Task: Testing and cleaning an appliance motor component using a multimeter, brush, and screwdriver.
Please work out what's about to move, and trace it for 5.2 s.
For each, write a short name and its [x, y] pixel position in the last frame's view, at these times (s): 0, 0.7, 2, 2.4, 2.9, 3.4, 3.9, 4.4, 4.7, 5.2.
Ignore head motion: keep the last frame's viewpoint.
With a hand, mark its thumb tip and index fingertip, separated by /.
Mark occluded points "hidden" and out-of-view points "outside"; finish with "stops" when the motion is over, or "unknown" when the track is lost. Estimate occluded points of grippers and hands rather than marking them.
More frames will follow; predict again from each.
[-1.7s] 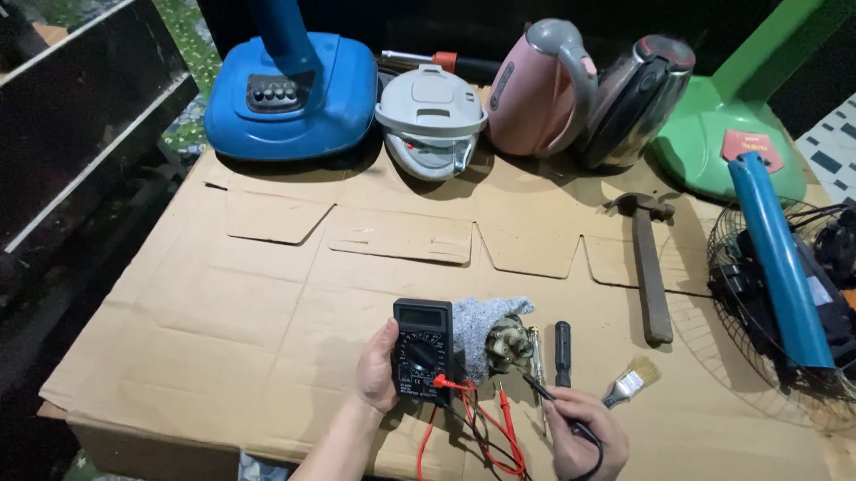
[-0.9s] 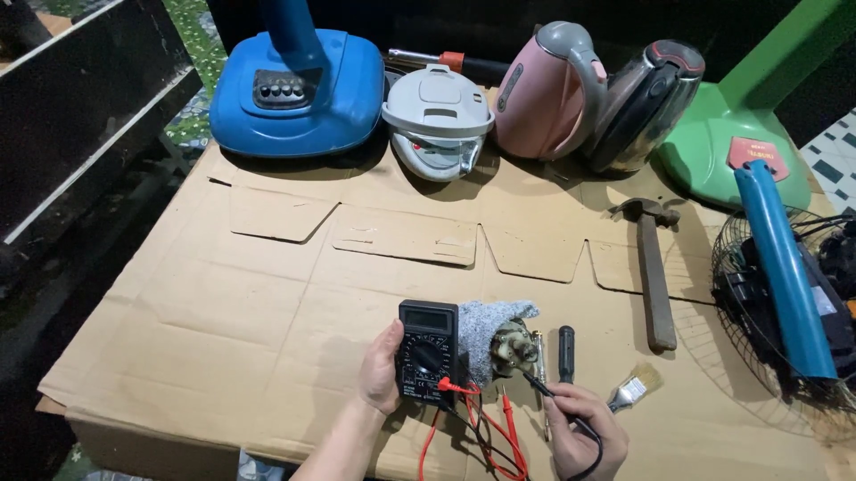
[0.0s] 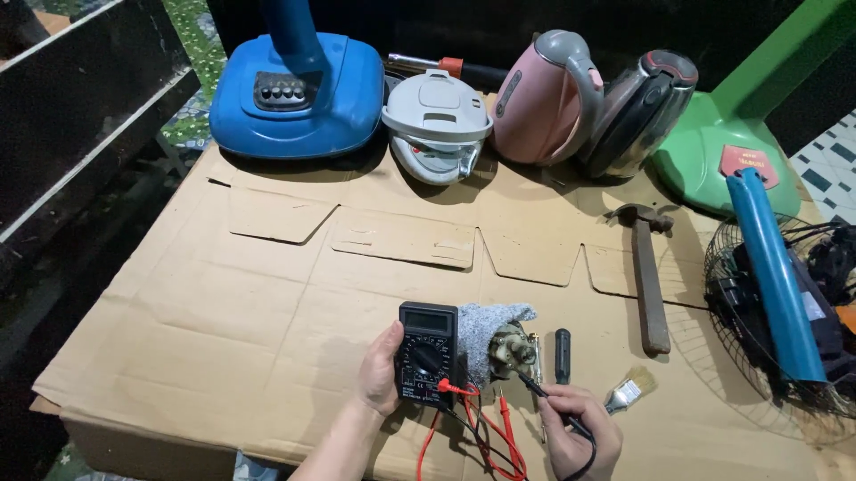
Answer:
black digital multimeter: [427, 354] [428, 355] [420, 365] [413, 350] [292, 346] [234, 331] [191, 320] [255, 329] [257, 326] [260, 318]
red test probe with lead: [506, 417] [506, 417] [506, 417] [506, 417] outside [308, 350] [305, 372] [329, 371] [333, 368] [383, 301]
black test probe with lead: [538, 389] [539, 391] hidden hidden hidden [363, 351] [352, 364] [345, 437] [345, 437] hidden
left hand: [396, 325]/[422, 324] [397, 324]/[424, 325] [384, 330]/[406, 333] [374, 325]/[399, 323] [256, 312]/[294, 302] unknown

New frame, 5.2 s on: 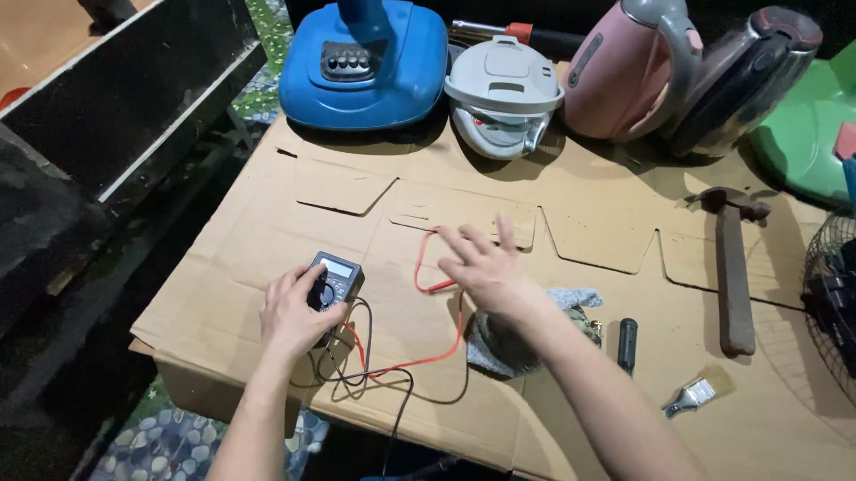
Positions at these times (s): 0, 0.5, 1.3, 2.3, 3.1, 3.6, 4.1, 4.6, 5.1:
black digital multimeter: [330, 291] [323, 299] [323, 299] [347, 282] [276, 281] [279, 299] stops
red test probe with lead: [445, 283] [452, 304] [485, 242] [539, 229] [546, 306] [468, 311] [443, 306] stops
black test probe with lead: hidden hidden [410, 346] [593, 241] [585, 306] [487, 284] [462, 304] stops
motor component wrapped in grey cloth: [535, 337] [535, 337] [535, 337] [535, 337] [535, 337] [535, 337] [535, 337] [556, 339] [553, 351]
clear tester screwdriver: [598, 337] [598, 337] [598, 337] [598, 337] [598, 337] [598, 337] [598, 337] [607, 357] [620, 355]
left hand: [346, 311]/[324, 268] [346, 331]/[334, 312] [426, 371]/[449, 351] [370, 264]/[319, 215] [300, 268]/[273, 228] [340, 272]/[319, 238] [448, 352]/[457, 345] [546, 400]/[586, 301] [544, 376]/[588, 316]
right hand: [463, 273]/[451, 270] [467, 377]/[468, 371] [499, 258]/[495, 212] [548, 249]/[551, 232] [565, 327]/[563, 316] [468, 281]/[473, 276] [553, 363]/[547, 341] [596, 386]/[607, 350] [610, 393]/[623, 353]

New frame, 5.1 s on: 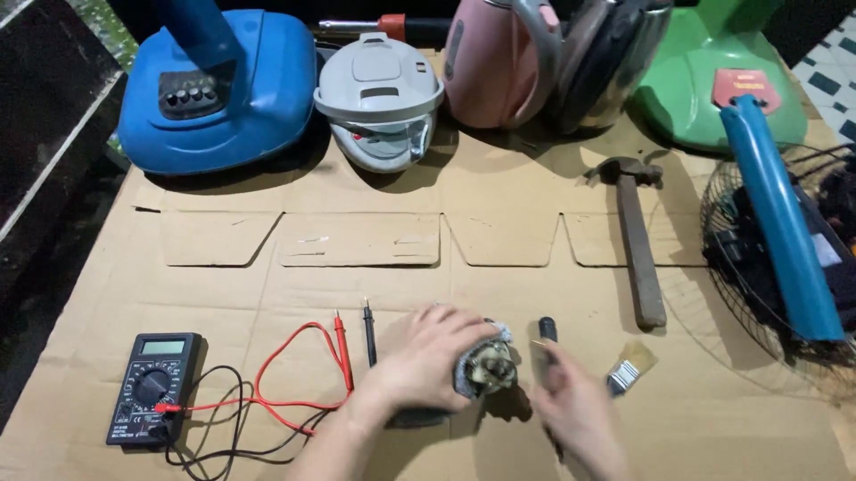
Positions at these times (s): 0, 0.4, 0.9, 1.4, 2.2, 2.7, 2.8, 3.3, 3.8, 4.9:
motor component wrapped in grey cloth: [473, 369] [458, 368] [446, 380] [443, 381] [446, 387] [446, 389] [448, 390] [448, 396] [451, 392] [445, 377]
clear tester screwdriver: [540, 355] [613, 400] [567, 385] [540, 394] [444, 450] [444, 456] [441, 466] outside outside [306, 398]
left hand: [464, 402]/[496, 329] [473, 397]/[486, 329] [461, 412]/[481, 342] [459, 416]/[479, 343] [463, 420]/[482, 343] [464, 419]/[483, 342] [465, 420]/[484, 342] [466, 424]/[485, 344] [469, 423]/[486, 341] [467, 414]/[485, 342]
right hand: [541, 393]/[547, 347] [634, 396]/[620, 394] [560, 366]/[575, 347] [645, 359]/[628, 367] [584, 420]/[569, 435] [566, 387]/[551, 409] [593, 399]/[557, 409] [577, 419]/[577, 402] [567, 426]/[550, 420] [552, 344]/[552, 377]

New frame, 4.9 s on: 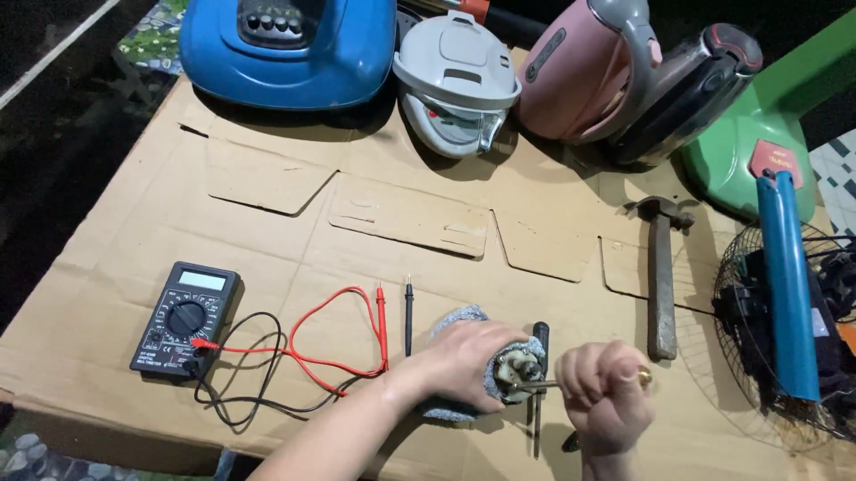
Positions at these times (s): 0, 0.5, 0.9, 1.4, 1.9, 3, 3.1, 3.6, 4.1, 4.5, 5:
clear tester screwdriver: hidden [692, 475] [624, 414] [577, 371] [618, 380] stops
black-handled screwdriver: [539, 377] [539, 377] [539, 377] [539, 377] [539, 377] [541, 384] [541, 382] [557, 382] [664, 436] [638, 444] [639, 437]
right hand: [623, 356]/[611, 385] [736, 448]/[686, 453] [572, 374]/[582, 352] [554, 367]/[568, 342] [577, 400]/[600, 359] [546, 360]/[556, 332] [538, 370]/[546, 331] [552, 388]/[574, 329] [701, 421]/[710, 407] outside/[647, 459] outside/[647, 459]

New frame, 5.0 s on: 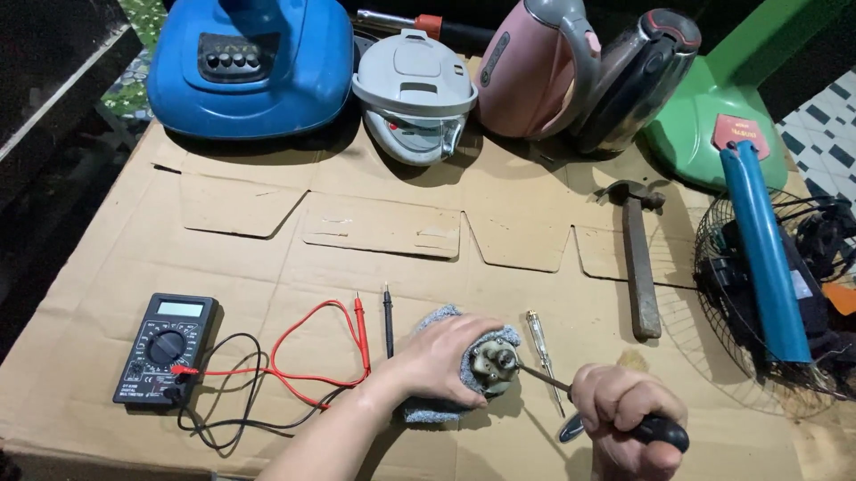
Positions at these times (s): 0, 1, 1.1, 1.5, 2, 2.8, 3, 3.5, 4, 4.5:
black-handled screwdriver: [609, 408] [586, 375] [586, 392] [618, 402] [612, 429] [585, 424] [581, 425] [576, 422] [606, 434] [636, 435]
left hand: [476, 402]/[500, 324] [478, 402]/[505, 327] [478, 403]/[505, 329] [480, 406]/[508, 332] [479, 403]/[507, 333] [479, 404]/[508, 332] [479, 403]/[507, 332] [479, 405]/[507, 332] [482, 403]/[512, 338] [483, 403]/[512, 338]
right hand: [672, 457]/[625, 432] [588, 357]/[583, 372] [597, 372]/[591, 385] [661, 392]/[640, 389] [659, 439]/[633, 457] [599, 452]/[634, 464] [607, 448]/[623, 461] [585, 449]/[610, 460] [626, 476]/outside [669, 460]/[651, 448]

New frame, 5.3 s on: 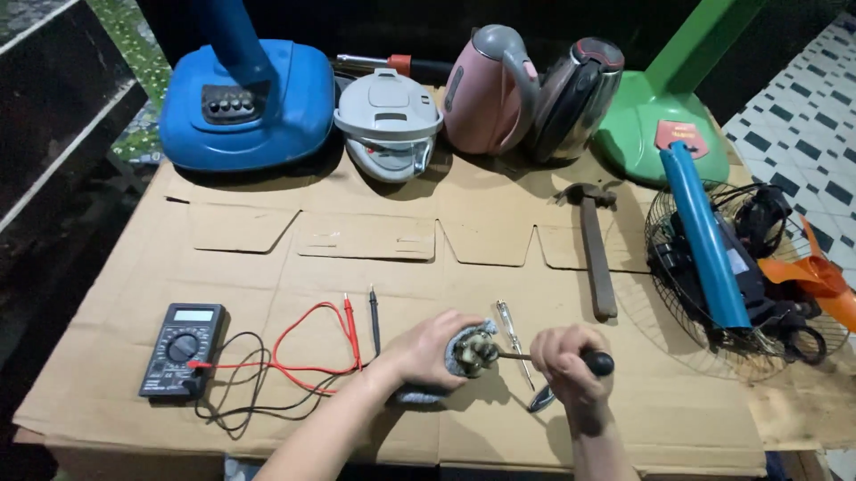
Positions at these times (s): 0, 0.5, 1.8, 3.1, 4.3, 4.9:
black-handled screwdriver: [562, 359] [558, 370] [571, 366] [563, 342] [546, 342] [534, 307]
right hand: [559, 362]/[567, 368] [605, 376]/[574, 376] [588, 352]/[580, 367] [616, 337]/[582, 334] [581, 325]/[564, 346] [535, 303]/[543, 317]

